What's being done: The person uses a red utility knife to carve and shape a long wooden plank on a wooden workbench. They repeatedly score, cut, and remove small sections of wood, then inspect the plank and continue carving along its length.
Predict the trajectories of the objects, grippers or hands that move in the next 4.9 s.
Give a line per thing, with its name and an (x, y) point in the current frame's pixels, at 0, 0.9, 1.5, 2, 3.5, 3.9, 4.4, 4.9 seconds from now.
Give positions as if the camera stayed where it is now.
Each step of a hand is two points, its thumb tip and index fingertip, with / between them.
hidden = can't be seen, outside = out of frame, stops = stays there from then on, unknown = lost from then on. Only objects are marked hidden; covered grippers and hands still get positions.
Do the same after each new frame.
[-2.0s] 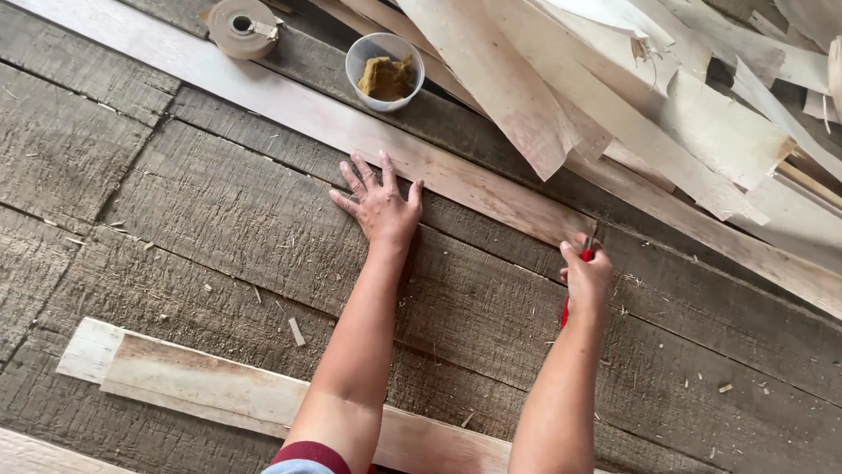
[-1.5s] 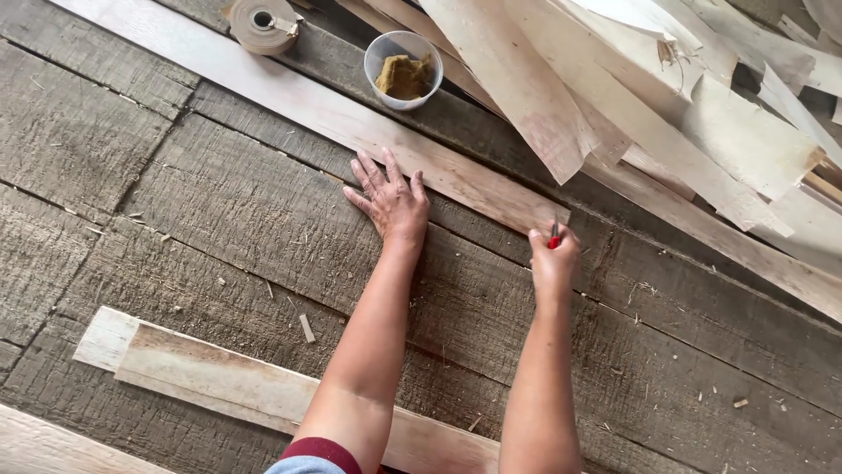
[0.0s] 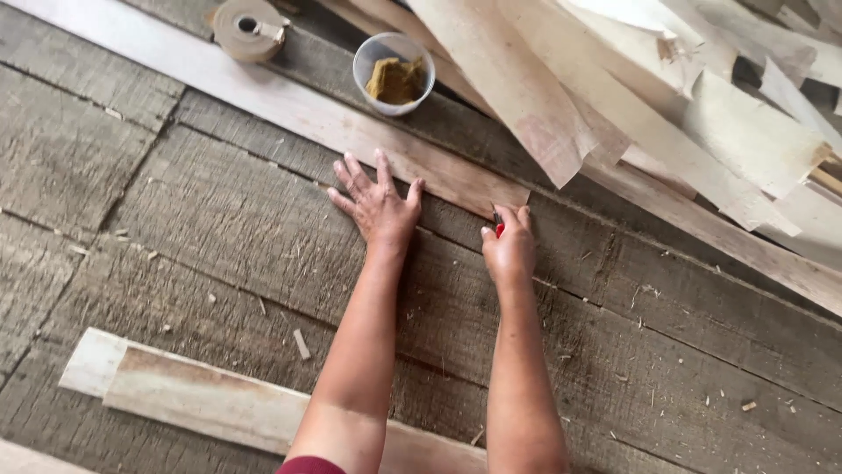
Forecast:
red utility knife: (500, 228) (509, 220) (506, 215) (504, 259) outside (539, 472) outside outside
long pinkish veneer strip: (243, 87) (238, 85) (243, 88) (267, 72) stops
veneer strip with orange stain: (91, 363) (91, 363) (91, 363) (91, 363) (91, 363) (442, 413) (543, 386) outside
pale veneer strip with brown streak: (382, 445) (382, 445) (382, 445) (382, 445) (512, 440) (507, 456) stops
left hand: (422, 186)/(379, 156) (424, 186)/(379, 155) (422, 188)/(377, 156) (413, 202)/(375, 168) (423, 457)/(451, 416) outside/(442, 450) outside/(476, 462) outside/(426, 463)
right hand: (484, 231)/(494, 208) (487, 224)/(507, 210) (481, 220)/(503, 208) (485, 260)/(504, 238) outside/(498, 473) outside outside outside

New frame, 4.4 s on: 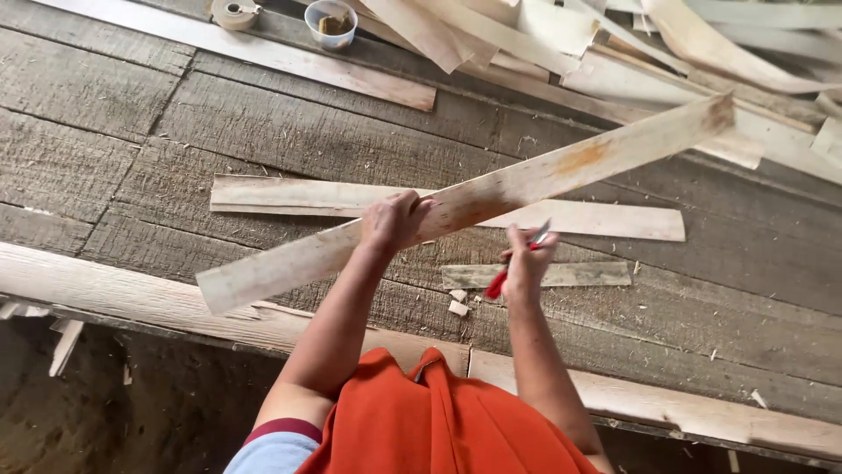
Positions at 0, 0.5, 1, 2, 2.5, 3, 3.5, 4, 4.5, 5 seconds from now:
red utility knife: (514, 263) (522, 251) (481, 262) (578, 273) (608, 273) (646, 261) (631, 250) (643, 246) (646, 240) (668, 241)
veneer strip with orange stain: (467, 204) (557, 201) (559, 203) (669, 232) (626, 232) (644, 229) (567, 220) (443, 184) (407, 186) (417, 189)
left hand: (432, 205)/(415, 211) (396, 218)/(385, 220) (370, 218)/(366, 220) (519, 259)/(515, 263) (528, 226)/(524, 227) (533, 214)/(528, 208) (450, 173)/(457, 172) (450, 170)/(451, 177) (456, 184)/(450, 195) (446, 181)/(447, 182)
right hand: (512, 225)/(532, 230) (538, 214)/(538, 222) (488, 216)/(495, 226) (595, 234)/(595, 243) (623, 237)/(617, 247) (659, 232)/(657, 240) (655, 217)/(644, 234) (664, 214)/(655, 221) (670, 209)/(657, 212) (695, 213)/(686, 221)

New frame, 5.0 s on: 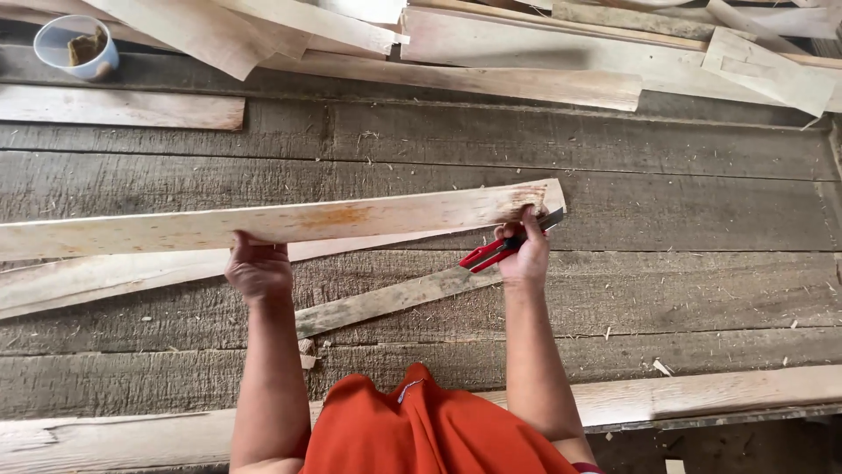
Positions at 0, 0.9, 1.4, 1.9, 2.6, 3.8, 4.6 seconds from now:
red utility knife: (508, 244) (513, 238) (513, 241) (500, 246) (503, 201) (506, 198) (470, 228)
veneer strip with orange stain: (243, 226) (258, 221) (277, 219) (392, 210) (517, 152) (492, 150) (493, 27)
left hand: (231, 231)/(241, 228) (275, 231)/(273, 229) (297, 223)/(287, 208) (334, 222)/(338, 221) (316, 175)/(312, 175) (294, 163)/(288, 156) (433, 178)/(437, 169)
right hand: (529, 207)/(524, 216) (530, 202)/(528, 212) (532, 204)/(530, 217) (507, 207)/(513, 219) (509, 166)/(516, 176) (519, 165)/(518, 176) (445, 193)/(450, 172)

